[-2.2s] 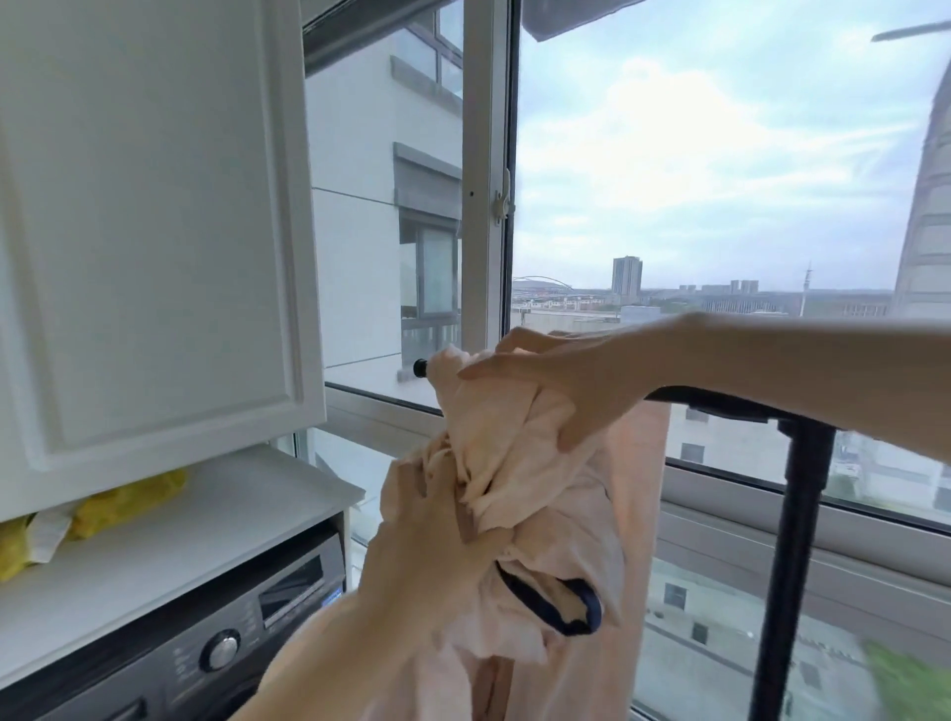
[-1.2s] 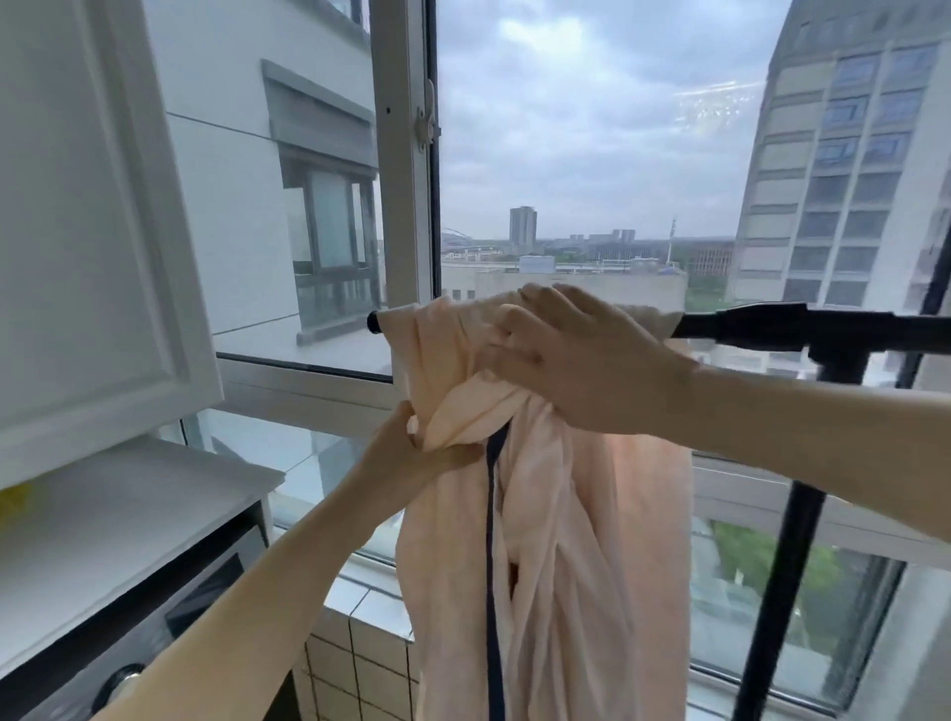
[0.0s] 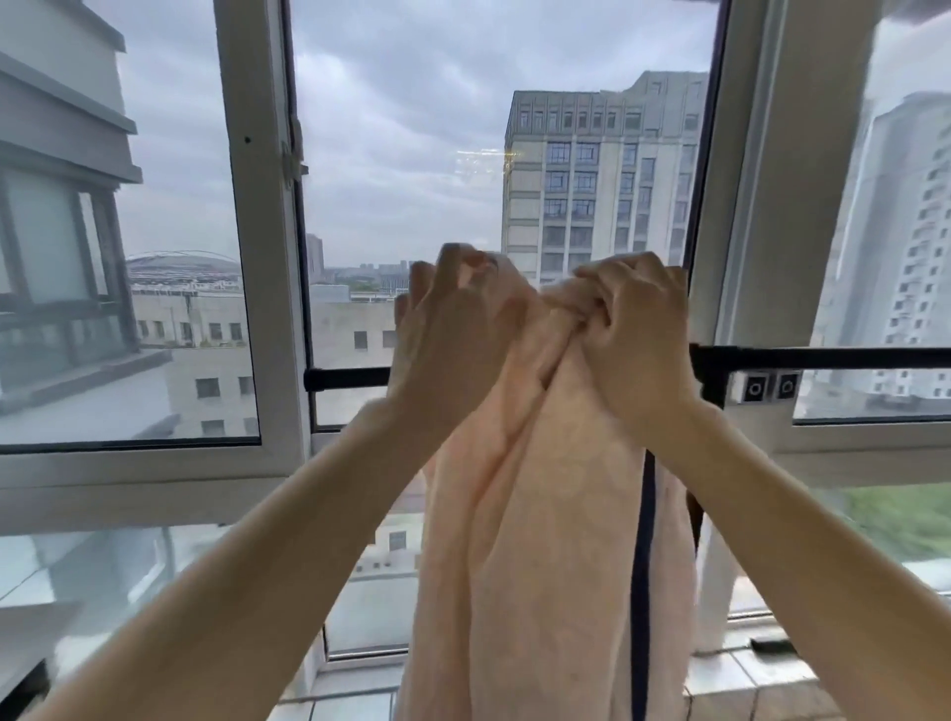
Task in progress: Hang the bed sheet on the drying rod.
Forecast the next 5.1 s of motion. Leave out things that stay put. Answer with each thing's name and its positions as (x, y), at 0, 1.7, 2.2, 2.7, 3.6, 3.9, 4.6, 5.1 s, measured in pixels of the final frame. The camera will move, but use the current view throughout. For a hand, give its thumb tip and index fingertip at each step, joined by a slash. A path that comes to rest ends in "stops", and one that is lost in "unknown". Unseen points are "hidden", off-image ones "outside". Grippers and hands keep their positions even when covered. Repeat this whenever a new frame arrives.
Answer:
pale pink bed sheet with navy trim: (550, 498) hidden (514, 602) (507, 615) (553, 634) (537, 609) (515, 634) (513, 635)

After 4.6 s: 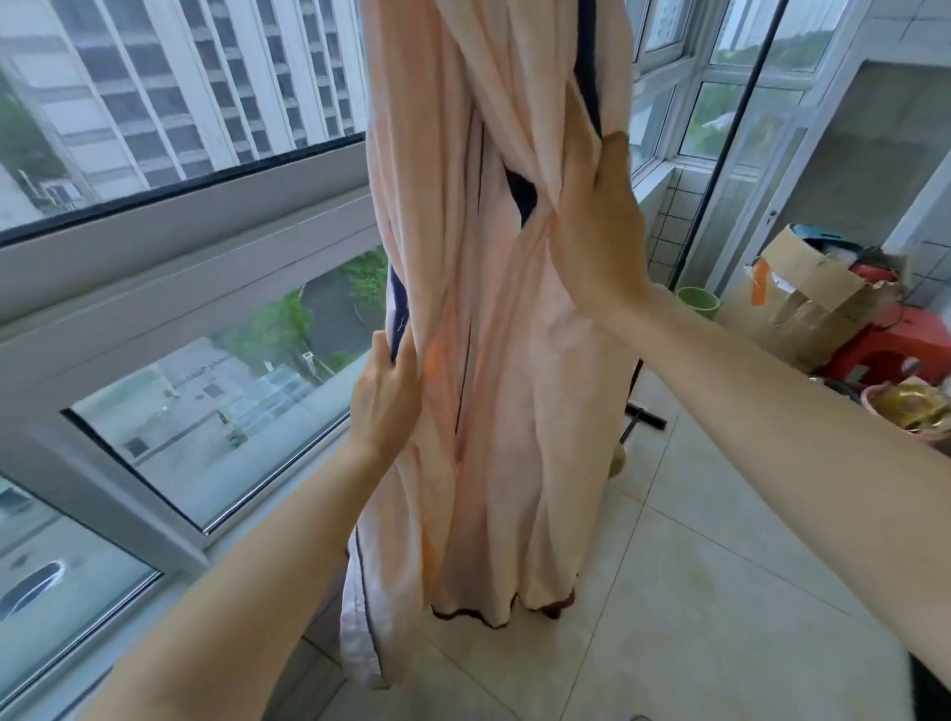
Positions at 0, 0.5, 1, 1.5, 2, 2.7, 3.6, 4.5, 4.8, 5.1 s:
pale pink bed sheet with navy trim: (498, 320) (492, 324) (498, 290) (514, 307) (503, 247) (543, 144) (642, 170) (607, 101) (583, 121) (575, 122)
left hand: (400, 379)/(405, 332) (415, 336)/(398, 286) (442, 325)/(438, 275) (458, 351)/(474, 303) (423, 156)/(428, 127) outside/(449, 60) outside outside outside outside
right hand: (566, 197)/(572, 96) (556, 274)/(548, 175) (511, 315)/(533, 229) (524, 297)/(565, 217) (557, 153)/(587, 99) outside (604, 74)/outside outside outside outside

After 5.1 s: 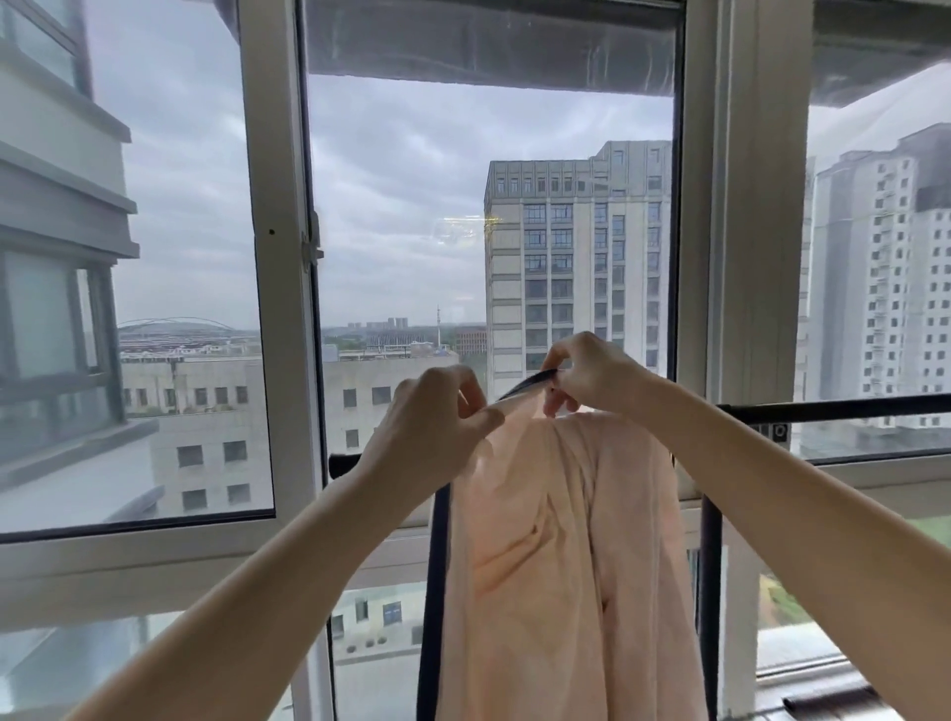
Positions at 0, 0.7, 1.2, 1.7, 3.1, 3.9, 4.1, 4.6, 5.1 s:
pale pink bed sheet with navy trim: (562, 565) (507, 605) (507, 618) (520, 622) (498, 696) (492, 657) (503, 712) (519, 652) (515, 661)
left hand: (505, 409)/(488, 410) (377, 483)/(396, 499) (380, 439)/(378, 463) (332, 466)/(342, 489) (382, 541)/(356, 556) (395, 474)/(378, 480) (396, 553)/(377, 557) outside outside
right hand: (555, 380)/(542, 382) (395, 428)/(382, 429) (465, 418)/(465, 427) (408, 439)/(421, 447) (423, 538)/(390, 471) (410, 458)/(403, 456) (432, 569)/(413, 532) outside outside

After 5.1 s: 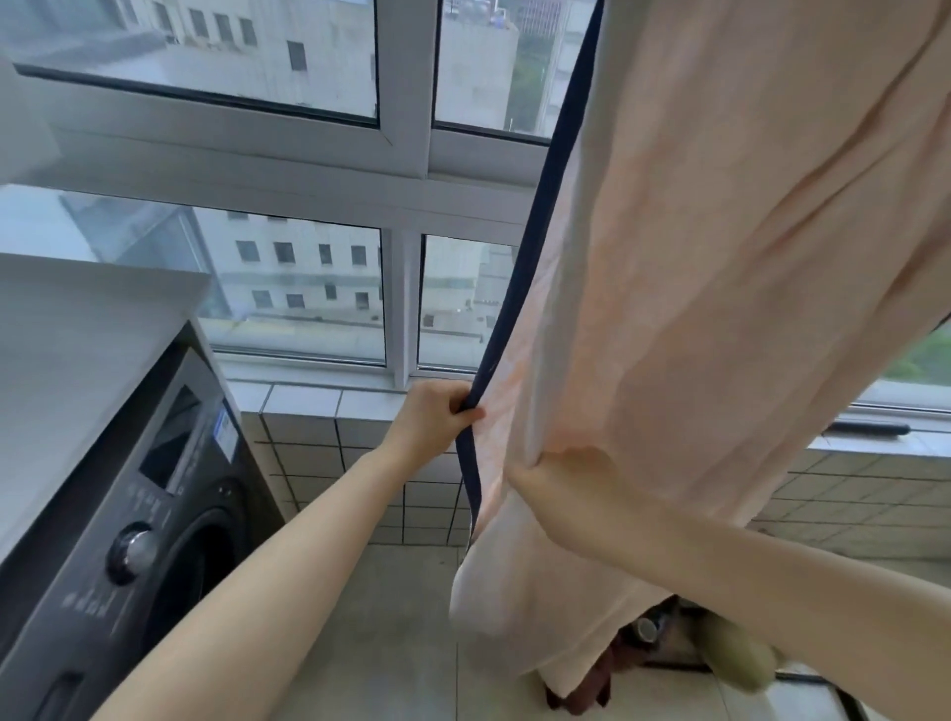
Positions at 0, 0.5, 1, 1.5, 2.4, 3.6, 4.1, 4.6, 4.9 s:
pale pink bed sheet with navy trim: (684, 320) (645, 364) (624, 397) (621, 408) (635, 405) (783, 342) (857, 296) (907, 252) (935, 244)
left hand: (478, 410)/(464, 421) (474, 434)/(464, 435) (451, 523)/(453, 519) (440, 539)/(439, 537) (434, 557)/(438, 563) (631, 134)/(647, 162) outside/(713, 85) (691, 3)/(677, 88) outside
right hand: (533, 479)/(532, 477) (502, 509)/(505, 504) (476, 579)/(488, 585) (505, 593)/(523, 601) (455, 581)/(456, 583) (797, 341)/(788, 321) outside outside outside

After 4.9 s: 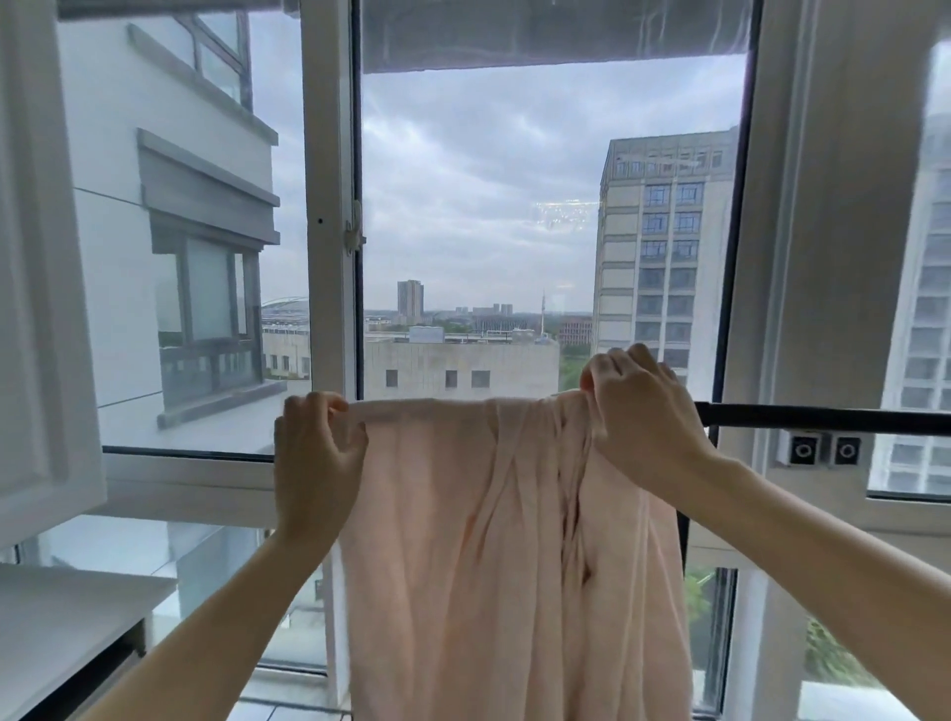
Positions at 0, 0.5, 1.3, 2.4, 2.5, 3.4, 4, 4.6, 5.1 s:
pale pink bed sheet with navy trim: (513, 557) (497, 548) (496, 545) (508, 565) (533, 557) (584, 586) (599, 583) (626, 587) (600, 581)
left hand: (359, 419)/(342, 412) (438, 408)/(440, 404) (420, 399)/(423, 409) (411, 401)/(413, 407) (411, 399)/(411, 404) (420, 398)/(424, 405) (433, 397)/(436, 406) (440, 393)/(443, 398) (560, 408)/(550, 401)
right hand: (595, 395)/(591, 383) (541, 410)/(534, 389) (603, 438)/(647, 417) (657, 354)/(654, 320) (724, 319)/(719, 278) (599, 408)/(601, 406) (668, 366)/(657, 359) (833, 371)/(834, 380) (676, 401)/(671, 398)

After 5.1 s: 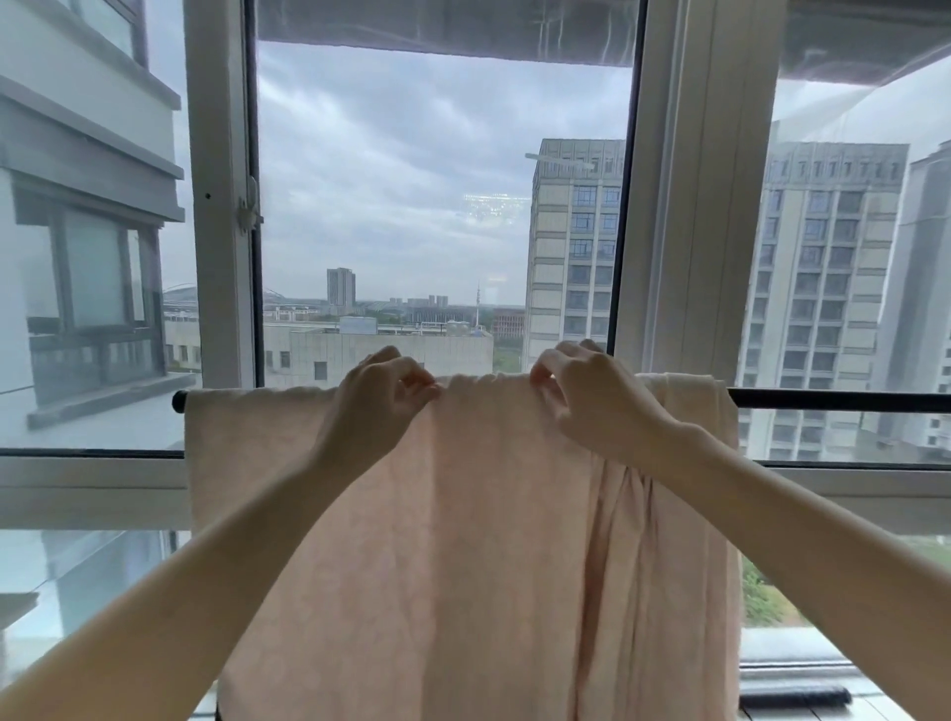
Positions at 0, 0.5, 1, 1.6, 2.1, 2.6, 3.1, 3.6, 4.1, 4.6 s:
pale pink bed sheet with navy trim: (468, 547) (463, 542) (475, 529) (447, 539) (440, 556) (423, 548) (458, 536) (568, 515) (602, 542) (604, 539)
left hand: (439, 389)/(430, 383) (403, 378)/(403, 375) (416, 374)/(412, 377) (409, 372)/(405, 378) (408, 374)/(400, 382) (404, 376)/(393, 384) (410, 373)/(401, 386) (409, 369)/(409, 381) (412, 369)/(412, 378) (415, 372)/(417, 380)
right hand: (539, 381)/(538, 378) (583, 389)/(582, 378) (652, 424)/(750, 385) (611, 424)/(659, 412) (594, 421)/(625, 428) (573, 394)/(582, 407) (614, 353)/(615, 352) (775, 308)/(804, 292) (814, 375)/(858, 363) (652, 394)/(653, 386)

